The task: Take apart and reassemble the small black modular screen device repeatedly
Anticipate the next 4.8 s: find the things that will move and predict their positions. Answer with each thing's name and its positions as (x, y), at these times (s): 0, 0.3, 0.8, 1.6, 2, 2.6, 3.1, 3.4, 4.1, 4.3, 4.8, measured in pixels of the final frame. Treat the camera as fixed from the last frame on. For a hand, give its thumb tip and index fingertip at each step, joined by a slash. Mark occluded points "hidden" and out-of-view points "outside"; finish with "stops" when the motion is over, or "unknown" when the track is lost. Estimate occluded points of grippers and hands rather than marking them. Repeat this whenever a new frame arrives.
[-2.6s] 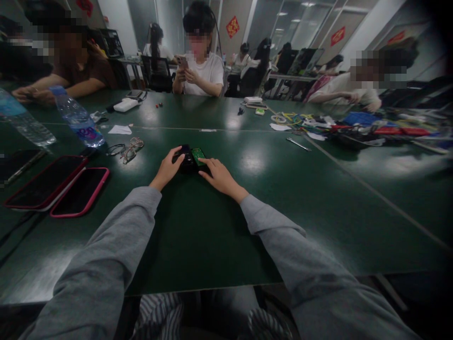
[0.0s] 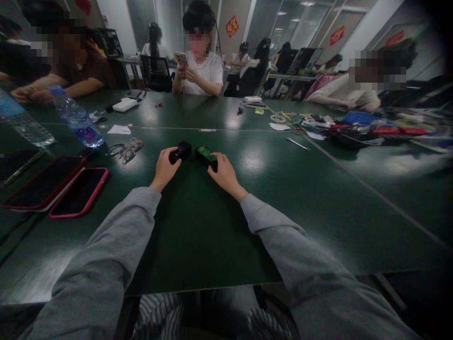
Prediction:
black plastic device shell: (180, 152) (180, 152) (176, 149) (169, 139) (165, 151) (169, 151) stops
left hand: (179, 160)/(178, 149) (180, 160)/(177, 150) (177, 156)/(173, 147) (170, 149)/(166, 140) (165, 157)/(163, 150) (174, 158)/(179, 150) (168, 153)/(171, 146) (165, 153)/(166, 146) (163, 152)/(164, 147) (164, 152)/(166, 148) (166, 152)/(167, 148)
right hand: (210, 166)/(211, 154) (209, 166)/(214, 155) (209, 165)/(215, 155) (209, 165)/(214, 154) (210, 165)/(215, 155) (220, 165)/(219, 150) (212, 166)/(213, 152) (209, 168)/(210, 152) (208, 168)/(208, 155) (208, 168)/(209, 156) (214, 166)/(211, 155)

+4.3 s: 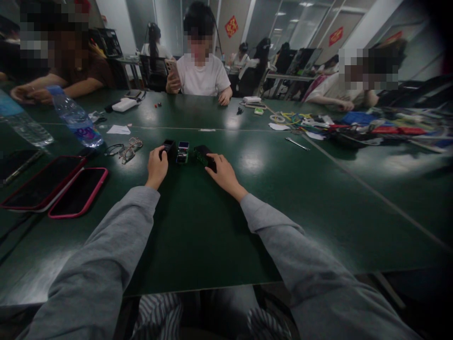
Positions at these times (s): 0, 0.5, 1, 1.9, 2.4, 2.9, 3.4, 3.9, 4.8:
black plastic device shell: (205, 156) (208, 155) (207, 154) (202, 154) (210, 153) (221, 146) (214, 146) (200, 147) (183, 154)
green circuit board with small screen: (183, 152) (183, 152) (183, 152) (183, 152) (183, 150) (184, 150) (193, 152) stops
green circuit board with small screen: (200, 157) hidden hidden hidden hidden (207, 155) (207, 155) (208, 153) (209, 150)
left hand: (163, 152)/(165, 148) (165, 152)/(167, 147) (165, 152)/(167, 148) (172, 154)/(175, 146) (183, 158)/(187, 152) (186, 162)/(190, 153) (194, 168)/(199, 156) (174, 154)/(181, 151) (182, 155)/(181, 150)
right hand: (208, 168)/(208, 156) (213, 166)/(210, 155) (216, 166)/(207, 156) (204, 170)/(201, 164) (211, 166)/(206, 159) (220, 157)/(218, 148) (217, 159)/(212, 148) (202, 164)/(193, 153) (197, 163)/(193, 153)

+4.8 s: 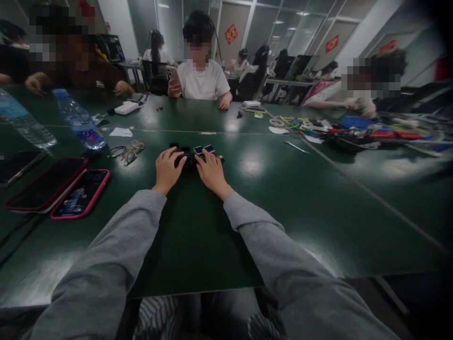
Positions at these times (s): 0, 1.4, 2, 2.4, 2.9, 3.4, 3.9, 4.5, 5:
left hand: (185, 157)/(184, 153) (193, 168)/(189, 153) (192, 162)/(192, 152) (197, 169)/(200, 156) (190, 163)/(192, 154) (190, 164)/(192, 156) (193, 165)/(197, 156) (193, 163)/(195, 161) (189, 161)/(191, 156)
right hand: (199, 165)/(196, 156) (204, 169)/(203, 154) (204, 169)/(205, 153) (203, 170)/(199, 155) (205, 167)/(198, 155) (205, 169)/(198, 156) (203, 170)/(197, 157) stops

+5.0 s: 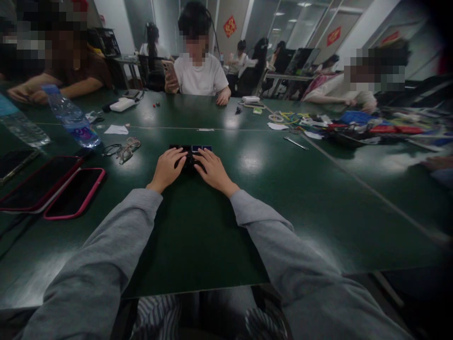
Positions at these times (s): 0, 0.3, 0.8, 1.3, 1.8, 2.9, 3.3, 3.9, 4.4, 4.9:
green circuit board with small screen: (207, 151) (208, 152) (206, 153) (207, 155) (209, 159) (210, 157) (211, 156) (246, 159) (330, 164) (334, 167)
left hand: (185, 158)/(187, 153) (185, 159)/(188, 155) (182, 156)/(184, 152) (171, 149)/(176, 147) (162, 164)/(165, 155) stops
right hand: (196, 166)/(193, 157) (195, 165)/(194, 160) (196, 164)/(195, 154) (205, 156)/(204, 144) (217, 164)/(213, 157) (212, 154)/(208, 148) (208, 160)/(208, 149) (251, 166)/(251, 154) (335, 164)/(341, 154) (202, 175)/(199, 160)

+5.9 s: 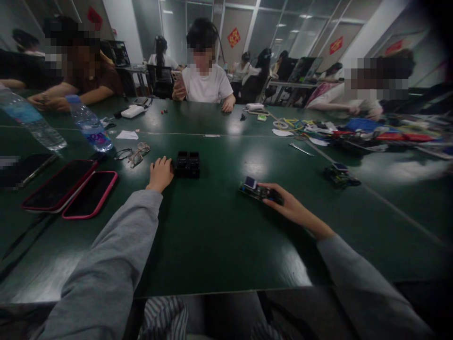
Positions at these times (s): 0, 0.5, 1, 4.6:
green circuit board with small screen: (258, 191) (301, 196) (381, 204) (381, 204)

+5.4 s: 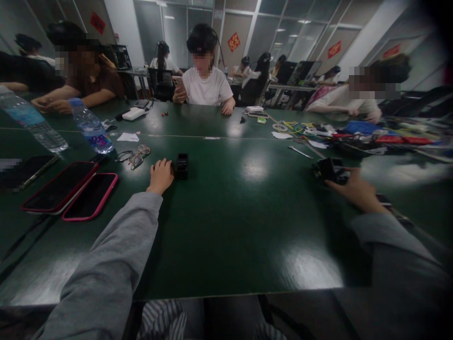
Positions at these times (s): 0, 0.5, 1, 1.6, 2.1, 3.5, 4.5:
black plastic device shell: (182, 166) (182, 166) (182, 166) (182, 166) (182, 166) hidden (330, 200)
black plastic device shell: hidden (238, 158) (220, 150) (222, 152) (220, 158) stops
green circuit board with small screen: (272, 169) (232, 163) hidden hidden hidden hidden hidden

